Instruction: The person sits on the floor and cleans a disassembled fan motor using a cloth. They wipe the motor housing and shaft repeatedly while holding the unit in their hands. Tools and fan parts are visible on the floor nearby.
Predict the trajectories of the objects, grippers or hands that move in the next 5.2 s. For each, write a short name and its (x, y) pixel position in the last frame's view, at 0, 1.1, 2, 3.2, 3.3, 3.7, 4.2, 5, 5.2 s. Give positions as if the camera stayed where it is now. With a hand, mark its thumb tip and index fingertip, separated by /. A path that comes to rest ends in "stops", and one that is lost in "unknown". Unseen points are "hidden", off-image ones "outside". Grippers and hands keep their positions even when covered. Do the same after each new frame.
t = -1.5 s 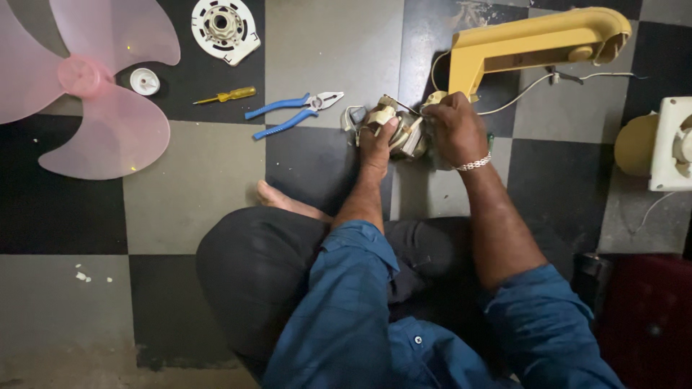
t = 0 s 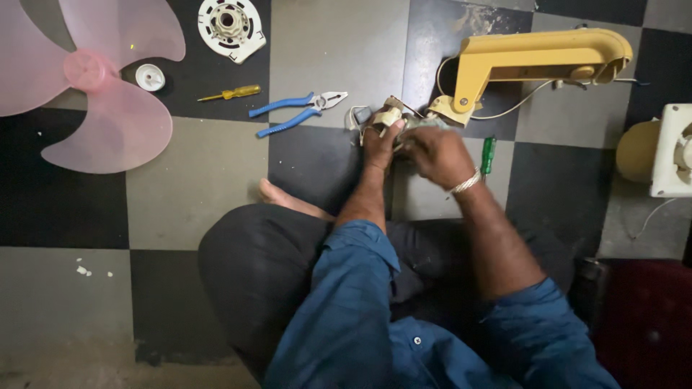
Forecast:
fan motor with yellow mounting arm: (398, 125) (398, 133) (404, 133) stops
grey-green cloth: (424, 128) (405, 160) (432, 160) (434, 133) (434, 134) (436, 148) (434, 156) (448, 139) (428, 135)
right hand: (410, 146)/(407, 138) (407, 156)/(412, 130) (436, 149)/(441, 132) (433, 142)/(438, 119) (438, 146)/(438, 121) (447, 144)/(440, 134) (438, 145)/(433, 133) (460, 138)/(455, 122) (441, 135)/(428, 119)

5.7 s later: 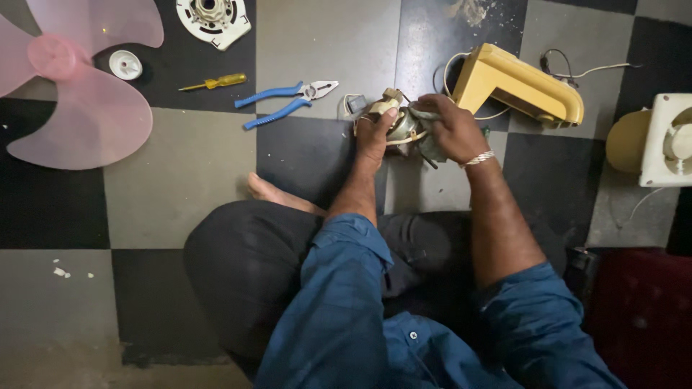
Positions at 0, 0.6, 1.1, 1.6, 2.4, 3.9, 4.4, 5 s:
fan motor with yellow mounting arm: (399, 126) (404, 125) (402, 128) (404, 128) (424, 122) (409, 125) stops
grey-green cloth: (428, 132) (412, 146) (421, 114) (418, 107) (439, 88) (460, 102) (450, 97) (448, 92)
left hand: (392, 113)/(394, 107) (394, 116)/(394, 109) (396, 116)/(397, 106) (398, 117)/(399, 108) (435, 123)/(420, 88) (405, 110)/(400, 91) stops
right hand: (433, 124)/(422, 98) (405, 160)/(402, 145) (438, 115)/(438, 90) (423, 115)/(422, 98) (446, 93)/(445, 74) (464, 132)/(442, 124) (457, 122)/(448, 106) (442, 118)/(441, 101)

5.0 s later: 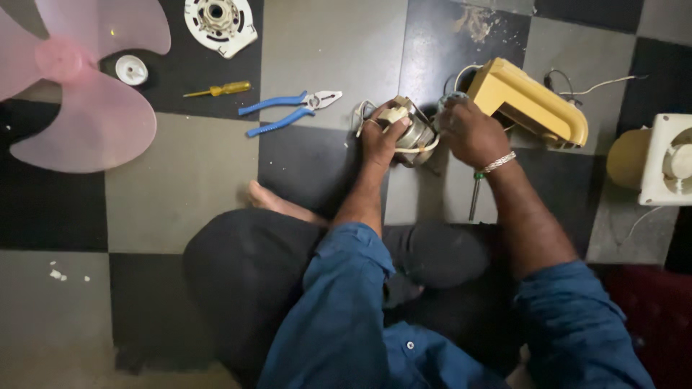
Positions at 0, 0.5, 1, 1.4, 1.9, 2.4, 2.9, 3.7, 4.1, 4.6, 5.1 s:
fan motor with yellow mounting arm: (410, 134) (410, 133) (409, 134) (408, 136) (412, 130) (419, 138) (412, 135) (409, 134) (426, 128) (410, 111) (410, 111)
grey-green cloth: (451, 106) (443, 118) (443, 111) (497, 156) (477, 161) (470, 155) (465, 152) (459, 146) (472, 127) (483, 112) (455, 115)
green-handled screwdriver: (477, 188) (477, 188) (477, 188) (477, 188) (494, 208) (483, 202) (478, 186) stops
left hand: (405, 121)/(402, 102) (404, 121)/(399, 102) (403, 121)/(399, 102) (401, 117)/(395, 98) (404, 113)/(386, 109) (407, 160)/(416, 116) (391, 167)/(446, 121) (396, 161)/(425, 112) (426, 160)/(422, 101) (413, 132)/(408, 91) (412, 129)/(406, 91)
right hand: (444, 131)/(443, 115) (433, 123)/(439, 115) (442, 125)/(440, 117) (496, 127)/(495, 129) (468, 151)/(470, 148) (471, 132)/(467, 139) (464, 119)/(451, 133) (466, 109)/(453, 113) (496, 92)/(474, 90) (495, 107)/(502, 88) (458, 100)/(465, 97)

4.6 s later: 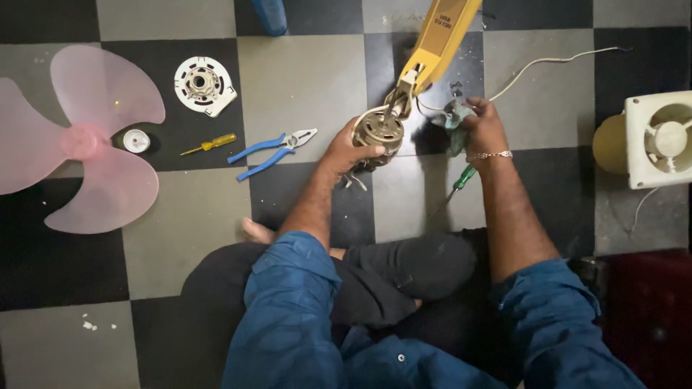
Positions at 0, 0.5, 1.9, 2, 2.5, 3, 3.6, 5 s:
grey-green cloth: (455, 123) (427, 130) (454, 134) (451, 126) (435, 130) (439, 119) (426, 109) (428, 110)
right hand: (464, 117)/(468, 99) (426, 116)/(433, 113) (470, 115)/(467, 119) (475, 112)/(471, 112) (448, 158)/(468, 170) (454, 124)/(460, 119) (412, 127)/(405, 120) (432, 107)/(437, 102)

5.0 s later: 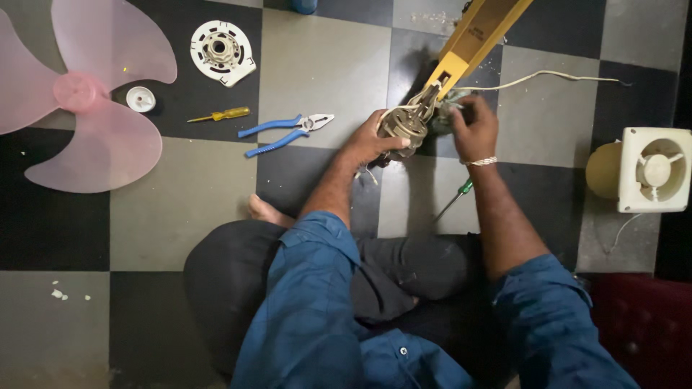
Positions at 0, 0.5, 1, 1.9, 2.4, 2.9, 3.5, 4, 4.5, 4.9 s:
grey-green cloth: (448, 111) (445, 94) (446, 93) (447, 111) (453, 99) (450, 101) (451, 101) (442, 128) (427, 113) (427, 110)
right hand: (452, 109)/(458, 104) (425, 115)/(424, 102) (423, 111)/(434, 97) (454, 98)/(458, 91) (430, 114)/(435, 94) (425, 118)/(427, 113) (429, 116)/(436, 106) (437, 138)/(435, 133) (423, 116)/(428, 109) (425, 115)/(431, 116)

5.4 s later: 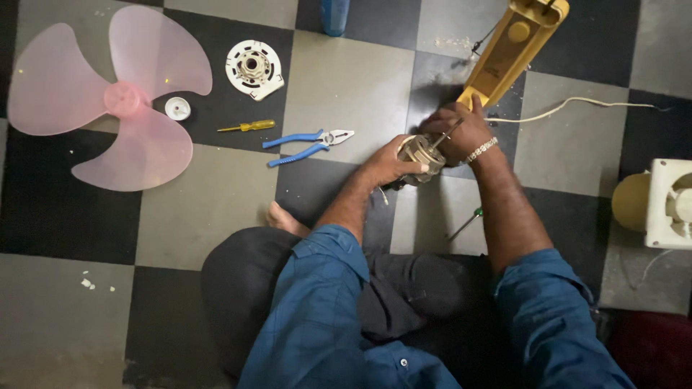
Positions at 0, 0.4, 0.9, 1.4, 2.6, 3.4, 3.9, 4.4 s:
right hand: (432, 142)/(425, 133) (441, 129)/(440, 122) (435, 134)/(431, 127) (458, 113)/(460, 106) (438, 139)/(435, 132) (447, 126)/(449, 120) (440, 142)/(432, 133) (439, 140)/(436, 134)

